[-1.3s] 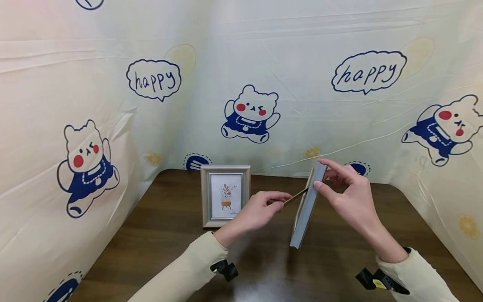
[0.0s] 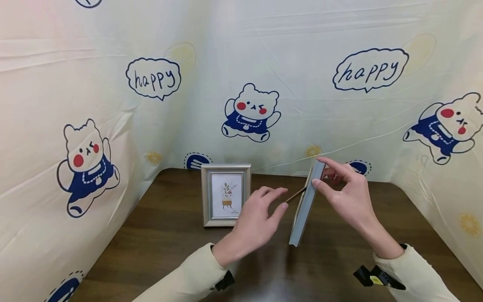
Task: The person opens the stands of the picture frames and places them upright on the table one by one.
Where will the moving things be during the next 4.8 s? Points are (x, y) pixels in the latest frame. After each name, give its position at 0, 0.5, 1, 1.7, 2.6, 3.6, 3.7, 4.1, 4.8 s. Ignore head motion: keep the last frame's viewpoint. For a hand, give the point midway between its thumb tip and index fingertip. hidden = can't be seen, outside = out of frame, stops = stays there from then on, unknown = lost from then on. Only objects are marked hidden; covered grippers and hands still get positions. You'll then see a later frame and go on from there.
silver picture frame with pink flower photo: (306, 201) (308, 199) (308, 197) (310, 195) (309, 194) (306, 194) (306, 194) (305, 192) (303, 190)
left hand: (282, 198) (298, 221) (301, 226) (301, 219) (299, 215) (297, 214) (295, 213) (293, 211) (289, 210)
right hand: (310, 170) (310, 169) (310, 167) (312, 164) (312, 162) (308, 163) (308, 163) (303, 161) (296, 161)

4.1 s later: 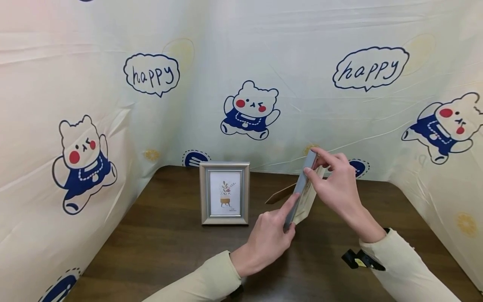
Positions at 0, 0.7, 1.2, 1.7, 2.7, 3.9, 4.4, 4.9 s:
left hand: (291, 210) (287, 208) (286, 208) (284, 208) (280, 206) (279, 205) (276, 203) (274, 201)
right hand: (302, 160) (295, 159) (293, 159) (292, 160) (326, 169) (324, 175) (325, 175) (322, 178)

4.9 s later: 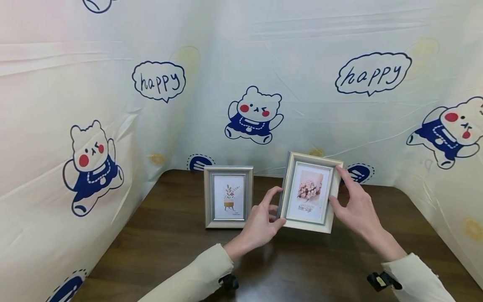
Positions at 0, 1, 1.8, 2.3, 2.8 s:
silver picture frame with pink flower photo: (310, 192) (306, 194) (304, 197) (303, 200) (303, 201)
right hand: (326, 182) (324, 185) (322, 189) (319, 193) (318, 194)

